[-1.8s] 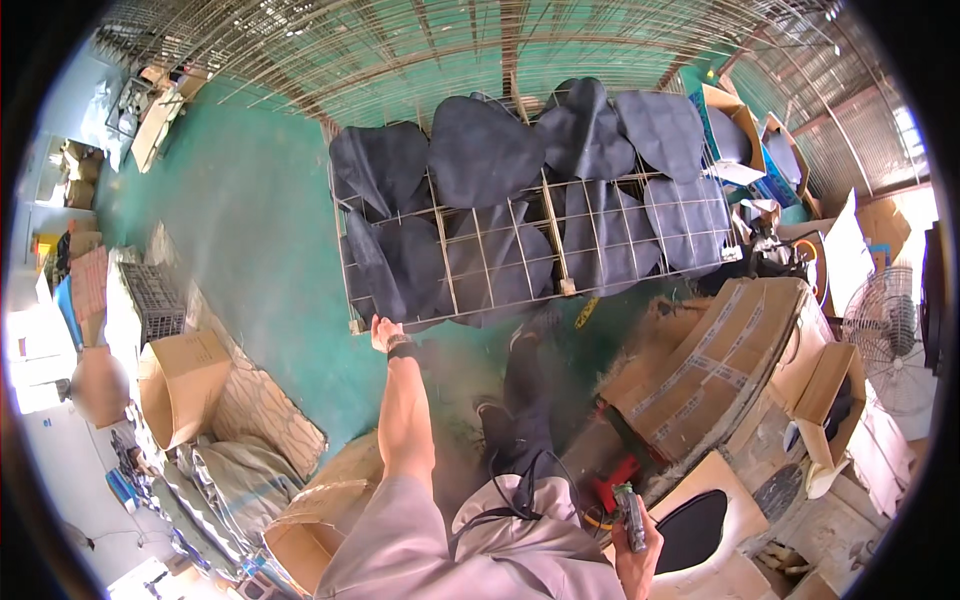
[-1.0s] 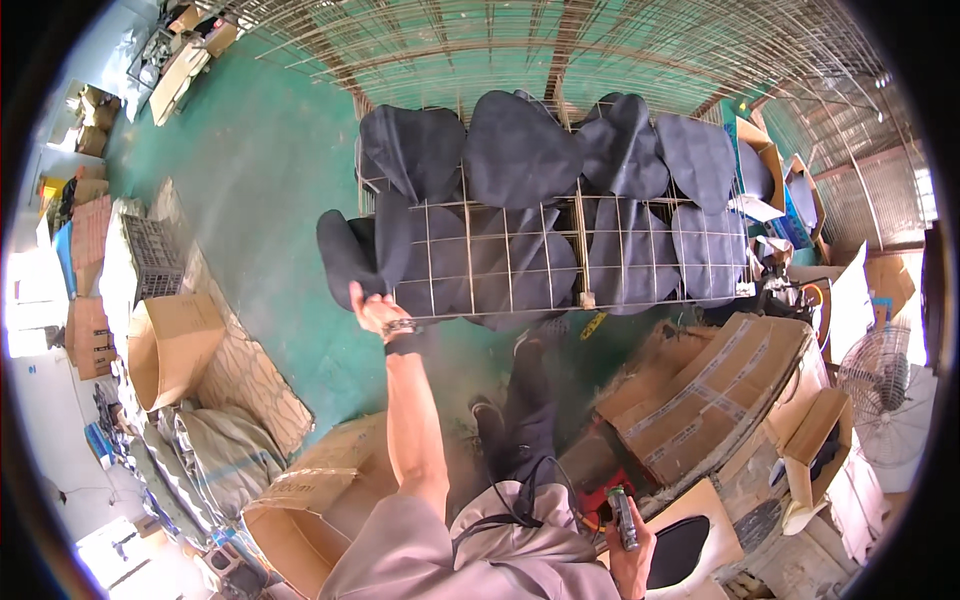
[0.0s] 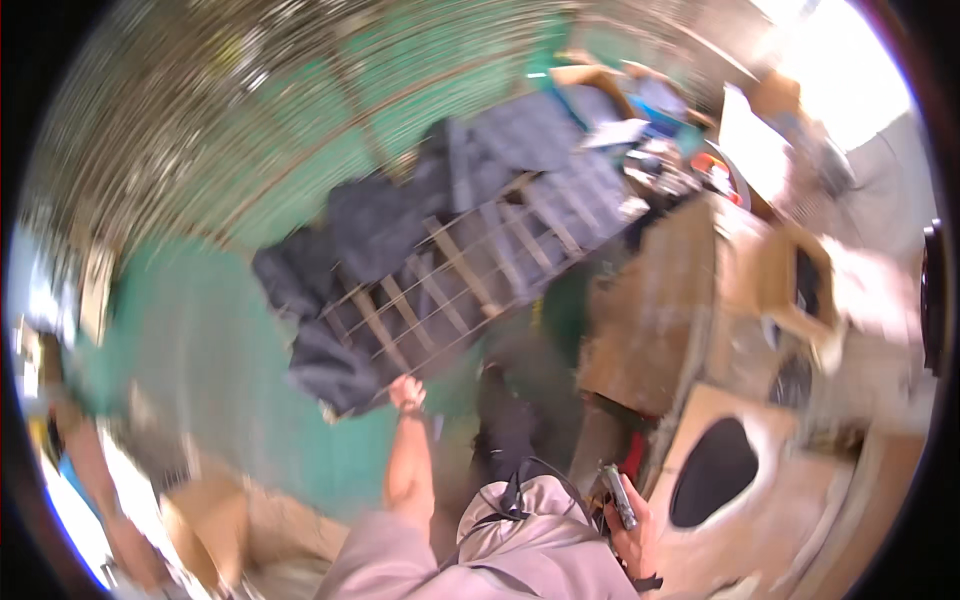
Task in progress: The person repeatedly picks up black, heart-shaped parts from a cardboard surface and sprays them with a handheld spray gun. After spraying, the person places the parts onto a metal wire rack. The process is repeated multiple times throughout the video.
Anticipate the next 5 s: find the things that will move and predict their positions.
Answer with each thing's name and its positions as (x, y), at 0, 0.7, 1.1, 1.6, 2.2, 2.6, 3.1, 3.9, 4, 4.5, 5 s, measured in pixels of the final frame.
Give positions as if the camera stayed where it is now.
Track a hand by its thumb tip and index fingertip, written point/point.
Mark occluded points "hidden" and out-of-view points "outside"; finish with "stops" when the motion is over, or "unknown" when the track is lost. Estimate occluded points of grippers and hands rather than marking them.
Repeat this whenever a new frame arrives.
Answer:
metal spray gun: (618, 496) outside outside outside outside outside outside outside outside outside outside
left hand: (392, 380)/(399, 386) (535, 336)/(534, 337) (581, 348)/(583, 344) (541, 340)/(543, 339) (585, 354)/(587, 348) (545, 338)/(552, 340) (567, 341)/(569, 343) (578, 339)/(578, 341) (587, 341)/(587, 344) (675, 392)/(680, 392) (703, 415)/(713, 409)
right hand: (611, 511)/(625, 480) outside outside outside outside outside outside outside outside outside outside

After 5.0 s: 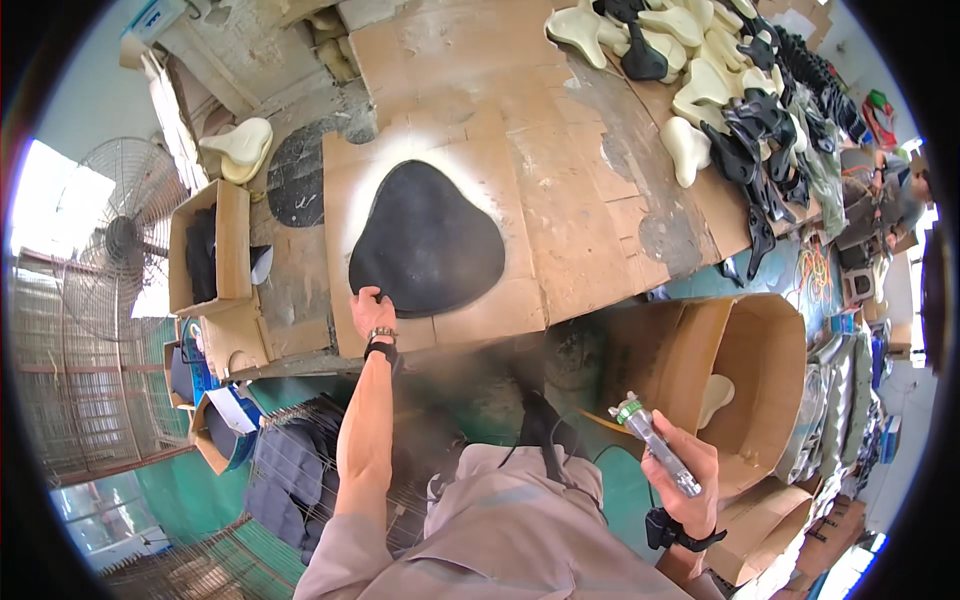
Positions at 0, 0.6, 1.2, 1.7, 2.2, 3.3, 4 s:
metal spray gun: (654, 444) (607, 415) (545, 407) (488, 421) (458, 453) (491, 419) (608, 453)
black saddle cover: (425, 244) (401, 212) (247, 403) (364, 578) (433, 580) (434, 539) hidden
left hand: (384, 299)/(372, 291) (329, 219)/(326, 206) (280, 422)/(271, 398) (380, 571)/(373, 567) (478, 571)/(471, 570) (450, 513)/(451, 510) (421, 317)/(423, 312)
right hand: (644, 464)/(656, 419) (612, 438)/(612, 385) (554, 421)/(534, 385) (506, 427)/(468, 416) (470, 458)/(441, 450) (508, 427)/(475, 408) (607, 473)/(614, 426)

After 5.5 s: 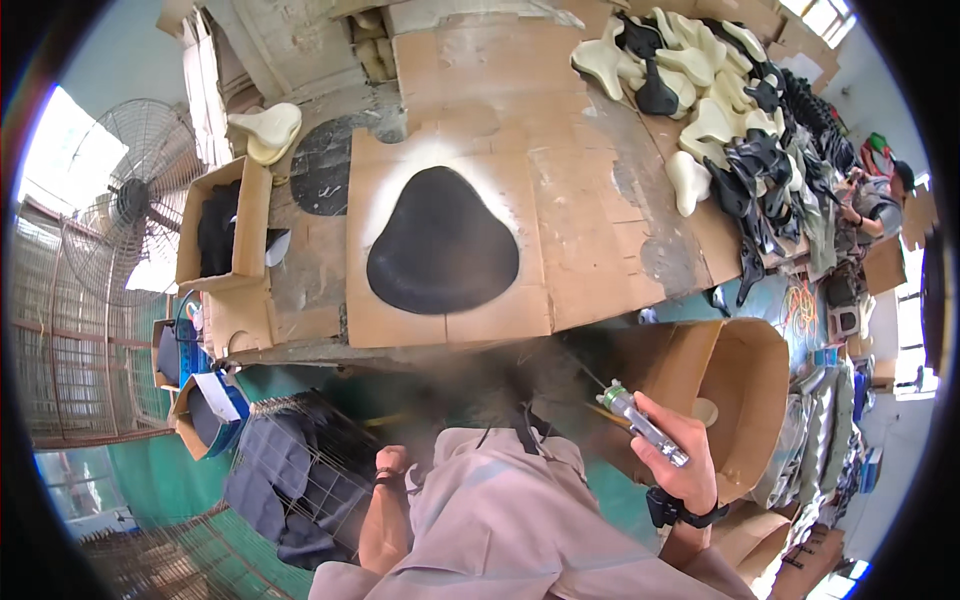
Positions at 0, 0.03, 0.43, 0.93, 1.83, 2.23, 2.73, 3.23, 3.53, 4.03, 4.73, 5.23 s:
metal spray gun: (641, 423) (645, 419) (635, 386) (624, 398) (648, 407) (613, 428) (641, 430) (619, 404) (605, 395) (554, 389) (431, 428) (431, 436)
black saddle cover: (442, 247) (442, 247) (442, 247) (442, 247) (442, 247) (442, 247) (446, 242) (464, 154) (387, 102) (294, 480) (332, 507) (331, 495)
left hand: (403, 448)/(404, 448) (400, 445)/(402, 445) (392, 429)/(397, 427) (399, 447)/(402, 446) (388, 416)/(391, 412) (390, 311)/(384, 302) (393, 282)/(387, 275) (405, 123)/(402, 122) (307, 137)/(310, 117) (299, 498)/(281, 473) (368, 506)/(370, 502) (394, 498)/(396, 500)
right hand: (637, 445)/(641, 397) (642, 441)/(646, 394) (632, 406)/(641, 357) (618, 432)/(620, 377) (645, 427)/(655, 378) (613, 457)/(613, 409) (635, 448)/(650, 401) (620, 423)/(628, 377) (609, 412)/(611, 369) (561, 404)/(533, 376) (440, 443)/(420, 419) (438, 450)/(419, 423)

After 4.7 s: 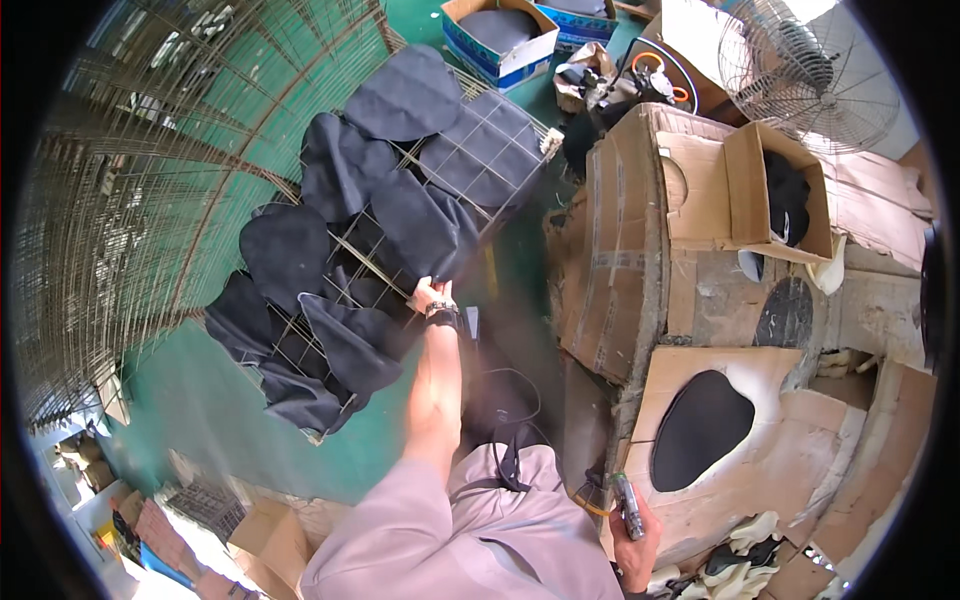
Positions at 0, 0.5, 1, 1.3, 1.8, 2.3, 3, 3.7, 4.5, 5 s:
metal spray gun: (627, 505) (622, 508) (625, 586) outside outside outside outside outside outside outside
left hand: (425, 275)/(427, 274) (420, 289)/(416, 287) (478, 306)/(472, 309) (496, 311)/(497, 313) (513, 310)/(514, 309) (502, 323)/(500, 321) (512, 315)/(512, 315) (530, 323)/(531, 321) (555, 322)/(559, 316) (672, 375)/(679, 364)
right hand: (615, 514)/(631, 488) (611, 517)/(629, 489) (610, 590)/(640, 581) outside outside outside outside outside outside outside

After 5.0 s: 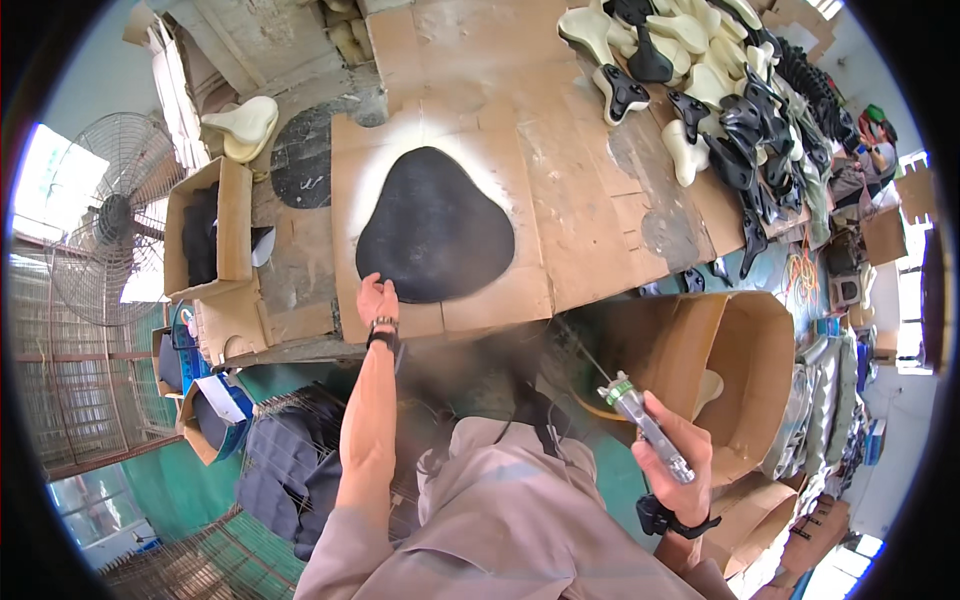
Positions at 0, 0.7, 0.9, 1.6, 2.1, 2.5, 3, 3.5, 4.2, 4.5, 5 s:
metal spray gun: (645, 427) (658, 414) (651, 407) (560, 380) (457, 425) (395, 454) (372, 452) (336, 473) (427, 416) (494, 386) (552, 312)
black saddle cover: (434, 231) (438, 225) (442, 221) (244, 348) (296, 497) (245, 462) (282, 449) stops
metal wire rack shelf: hidden hidden hidden hidden hidden hidden hidden hidden (337, 549) (302, 478) (302, 478)
left hand: (390, 284)/(379, 278) (382, 273)/(378, 274) (384, 233)/(383, 235) (237, 414)/(218, 383) (285, 502)/(280, 490) (249, 494)/(243, 482) (310, 484)/(316, 484) (224, 599)/outside (371, 474)/(358, 481) (428, 470)/(434, 464) (432, 464)/(427, 457)
right hand: (636, 456)/(644, 406) (652, 430)/(668, 381) (646, 424)/(660, 378) (569, 397)/(554, 360) (469, 440)/(444, 410) (402, 466)/(385, 438) (379, 465)/(363, 439) (343, 478)/(327, 469) (443, 426)/(411, 404) (505, 399)/(484, 370) (551, 323)/(546, 312)

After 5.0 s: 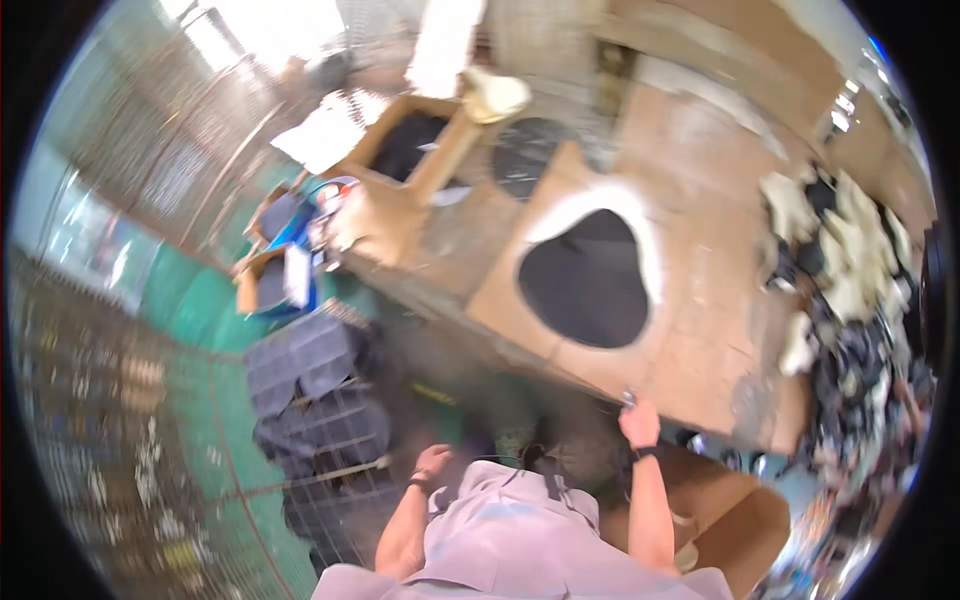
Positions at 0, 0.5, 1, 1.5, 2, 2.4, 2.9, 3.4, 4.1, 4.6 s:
metal spray gun: (630, 400) (636, 436) (634, 533) (662, 524) (674, 472) (641, 487) (684, 502) (693, 462) (676, 478) (691, 478)
left hand: (439, 456)/(438, 448) (443, 429)/(449, 424) (506, 356)/(514, 353) (536, 331)/(541, 327) (501, 362)/(512, 358) (436, 430)/(439, 430) (449, 411)/(455, 411) (446, 411)/(452, 411) (451, 407)/(457, 407) (456, 392)/(461, 391)
right hand: (624, 408)/(625, 398) (630, 447)/(649, 424) (618, 548)/(654, 516) (647, 538)/(684, 501) (657, 491)/(688, 447) (639, 520)/(657, 457) (669, 517)/(697, 482) (675, 482)/(707, 441) (660, 497)/(693, 452) (670, 499)/(702, 458)

